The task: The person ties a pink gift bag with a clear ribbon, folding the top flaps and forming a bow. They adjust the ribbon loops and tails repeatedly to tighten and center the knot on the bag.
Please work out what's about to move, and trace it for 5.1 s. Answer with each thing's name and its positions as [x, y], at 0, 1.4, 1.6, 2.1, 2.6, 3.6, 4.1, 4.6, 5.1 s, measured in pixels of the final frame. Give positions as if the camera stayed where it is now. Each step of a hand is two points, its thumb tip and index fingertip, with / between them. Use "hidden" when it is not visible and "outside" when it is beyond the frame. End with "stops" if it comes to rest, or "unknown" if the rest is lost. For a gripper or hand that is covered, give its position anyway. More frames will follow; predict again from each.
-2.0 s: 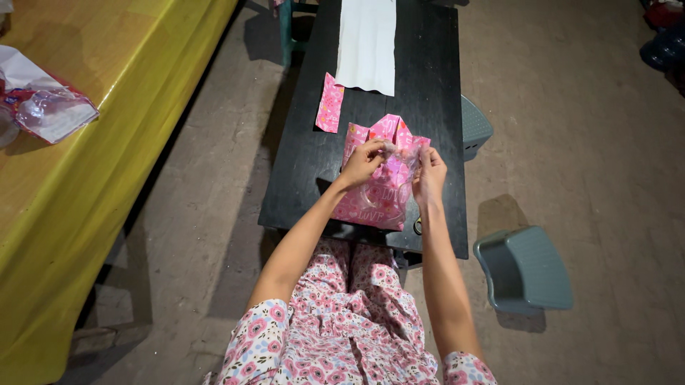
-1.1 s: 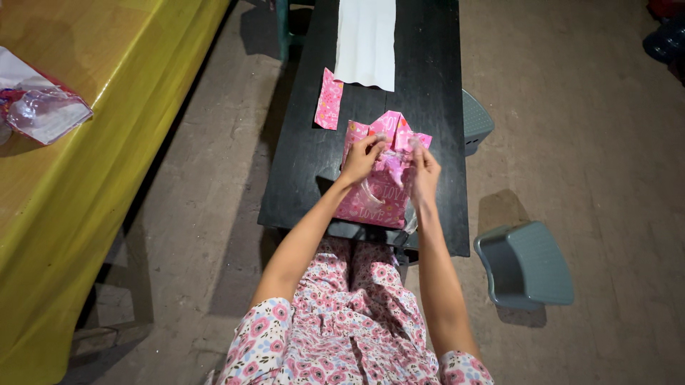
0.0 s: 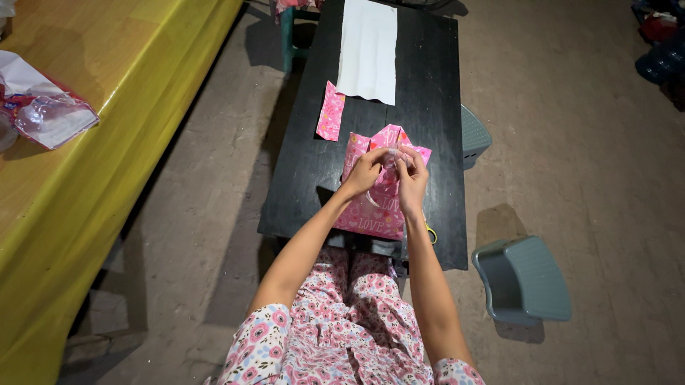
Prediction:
left hand: [378, 165]/[389, 150] [393, 160]/[397, 149] [390, 160]/[395, 149] [385, 162]/[392, 148] [386, 165]/[395, 151] [382, 171]/[398, 148] [390, 160]/[394, 145] stops
right hand: [398, 160]/[400, 146] [403, 153]/[411, 150] [400, 154]/[407, 151] [412, 153]/[418, 146] [396, 155]/[391, 147] [387, 161]/[403, 150] [408, 156]/[409, 156] [412, 151]/[419, 151] [395, 167]/[393, 161]

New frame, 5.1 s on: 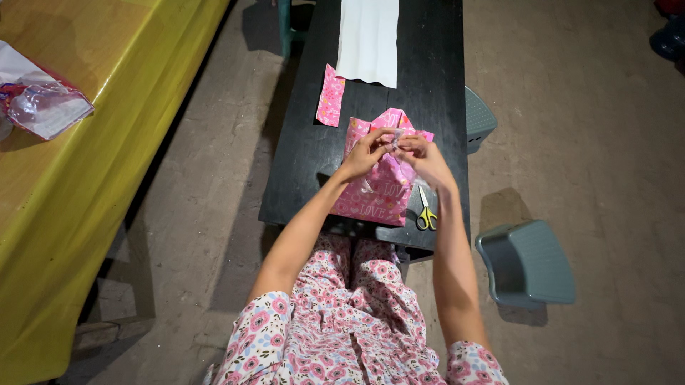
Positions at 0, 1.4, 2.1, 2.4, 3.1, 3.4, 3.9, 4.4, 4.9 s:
clear sheer ribbon: [396, 142] [396, 148] [391, 150] [389, 150] [388, 154] [388, 152] [395, 151] [387, 163] [390, 155]
left hand: [392, 147]/[398, 131] [388, 147]/[389, 133] [380, 143]/[379, 138] [374, 145]/[372, 141] [377, 153]/[366, 145] [373, 147]/[370, 145] [374, 147]/[370, 142] [357, 130]/[357, 132] [392, 169]/[384, 160]
right hand: [398, 155]/[396, 148] [402, 161]/[402, 155] [402, 154]/[412, 151] [410, 156]/[418, 152] [407, 157]/[408, 156] [415, 158]/[419, 159] [415, 156]/[422, 146] [381, 189]/[372, 186] [397, 163]/[397, 161]

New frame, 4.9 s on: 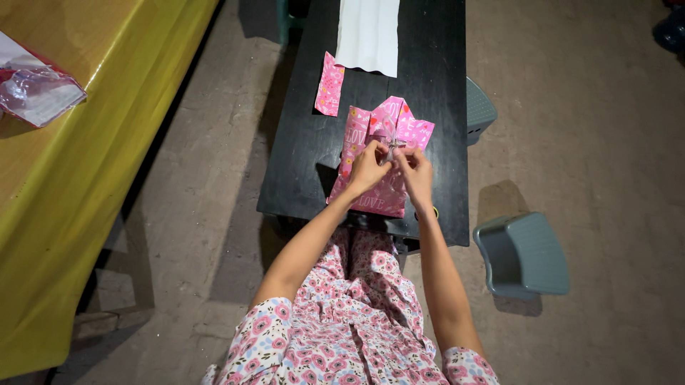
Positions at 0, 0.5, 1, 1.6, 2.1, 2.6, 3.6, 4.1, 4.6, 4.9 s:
left hand: [393, 162]/[386, 152] [381, 148]/[378, 146] [381, 148]/[377, 137] [381, 148]/[382, 144] [370, 134]/[368, 134] [374, 146]/[376, 142] [382, 163]/[381, 156] [386, 150]/[381, 151] stops
right hand: [399, 155]/[398, 153] [399, 155]/[393, 150] [408, 137]/[420, 132] [396, 137]/[408, 135] [410, 151]/[415, 152] [386, 157]/[394, 155] [388, 155]/[395, 155] [397, 155]/[397, 152] [391, 161]/[394, 157] [409, 156]/[415, 149]

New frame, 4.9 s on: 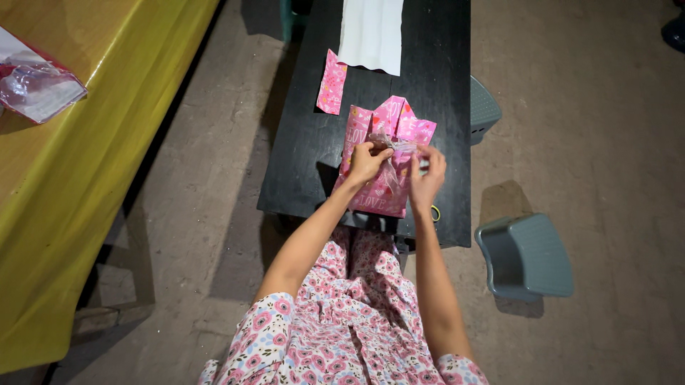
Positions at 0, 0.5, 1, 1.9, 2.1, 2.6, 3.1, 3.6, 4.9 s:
clear sheer ribbon: [392, 147] [397, 145] [390, 146] [390, 145] [391, 145] [388, 145] [390, 146] [397, 147] [421, 151]
left hand: [391, 152]/[388, 150] [393, 148]/[390, 149] [379, 142]/[376, 128] [374, 133]/[368, 137] [377, 140]/[370, 138] [372, 130]/[368, 135] [393, 148]/[370, 129] [393, 150]/[389, 140] [424, 150]/[424, 144]
right hand: [412, 156]/[418, 149] [404, 150]/[411, 148] [410, 154]/[414, 145] [414, 146]/[425, 144] [410, 145]/[419, 147] [391, 160]/[394, 161] [401, 159]/[403, 157] [409, 146]/[415, 147] [423, 157]/[431, 148]

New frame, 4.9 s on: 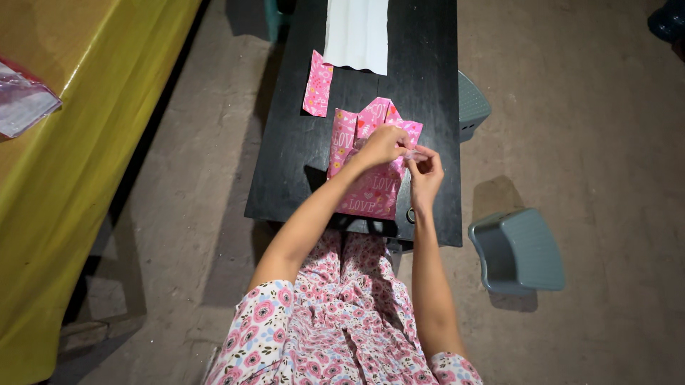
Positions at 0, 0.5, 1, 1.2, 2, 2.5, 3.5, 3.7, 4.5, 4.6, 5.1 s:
clear sheer ribbon: [407, 153] [405, 156] [398, 158] [386, 147] [379, 146] [368, 144] [373, 145] [372, 144] [383, 145] stops
left hand: [409, 152]/[409, 146] [404, 144]/[406, 142] [408, 139]/[403, 131] [384, 129]/[380, 125] [359, 138]/[357, 134] [362, 146]/[361, 140] [358, 130]/[357, 129] [357, 130]/[356, 126] [374, 159]/[377, 143] [372, 153]/[377, 144] [369, 153]/[377, 144]
right hand: [409, 158]/[416, 150] [406, 160]/[412, 161] [400, 170]/[407, 177] [421, 157]/[423, 161] [402, 141]/[412, 140] [369, 127]/[376, 131] [389, 173]/[388, 170] [390, 172]/[391, 167] [385, 165]/[385, 159] [386, 165]/[385, 160] [387, 175]/[385, 166]

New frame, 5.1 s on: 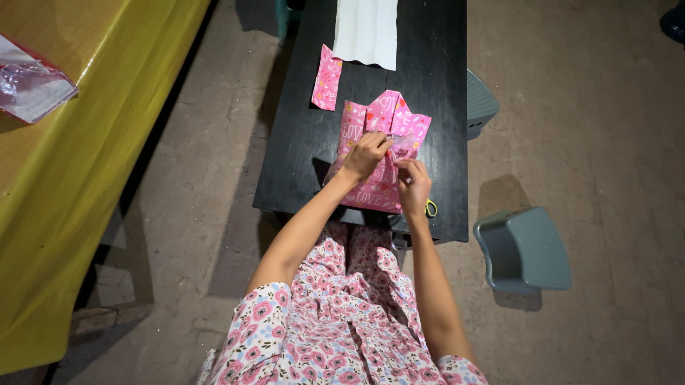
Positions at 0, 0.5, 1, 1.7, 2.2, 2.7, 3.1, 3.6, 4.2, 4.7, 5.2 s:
left hand: [381, 149]/[389, 141] [380, 158]/[380, 147] [374, 140]/[371, 140] [379, 142]/[376, 144] [381, 149]/[382, 150] [378, 147]/[377, 154] [376, 141]/[372, 140] [388, 146]/[380, 140] [390, 150]/[389, 143] [388, 143]/[380, 133] [373, 131]/[369, 132]
right hand: [399, 172]/[397, 163] [402, 173]/[397, 167] [405, 157]/[407, 156] [395, 160]/[399, 156] [384, 165]/[387, 158] [384, 160]/[383, 161] [393, 158]/[388, 163] [417, 146]/[423, 143] [409, 142]/[415, 146] stops

